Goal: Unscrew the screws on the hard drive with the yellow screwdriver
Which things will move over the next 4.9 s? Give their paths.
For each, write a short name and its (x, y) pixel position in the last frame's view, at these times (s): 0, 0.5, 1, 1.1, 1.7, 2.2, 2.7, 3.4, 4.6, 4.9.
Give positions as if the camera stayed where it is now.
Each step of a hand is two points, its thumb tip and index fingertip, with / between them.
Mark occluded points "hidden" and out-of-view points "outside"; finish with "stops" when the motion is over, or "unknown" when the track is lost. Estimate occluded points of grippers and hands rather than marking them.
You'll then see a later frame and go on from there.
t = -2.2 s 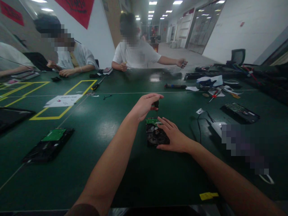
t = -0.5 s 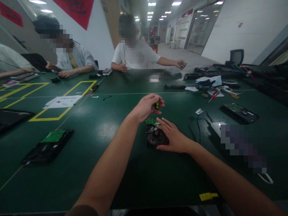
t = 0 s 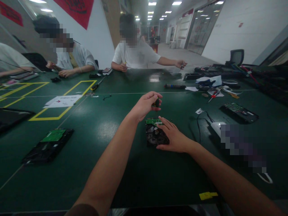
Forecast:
left hand: (158, 95)/(162, 98) (162, 98)/(165, 99) (159, 97)/(159, 99) (160, 97)/(160, 100) (156, 96)/(159, 98) (161, 98)/(164, 100) (160, 98)/(162, 100) (161, 99)/(163, 100) stops

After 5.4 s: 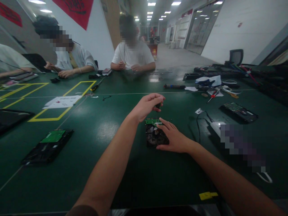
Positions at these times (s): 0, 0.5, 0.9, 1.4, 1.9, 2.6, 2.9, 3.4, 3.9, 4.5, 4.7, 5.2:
left hand: (163, 98)/(165, 100) (163, 99)/(164, 100) (160, 98)/(160, 100) (162, 98)/(160, 102) (159, 97)/(162, 100) (162, 98)/(163, 100) (161, 98)/(163, 101) (161, 98)/(160, 101) (159, 99)/(162, 100) (161, 99)/(162, 103) (161, 98)/(160, 100) (158, 99)/(161, 101)

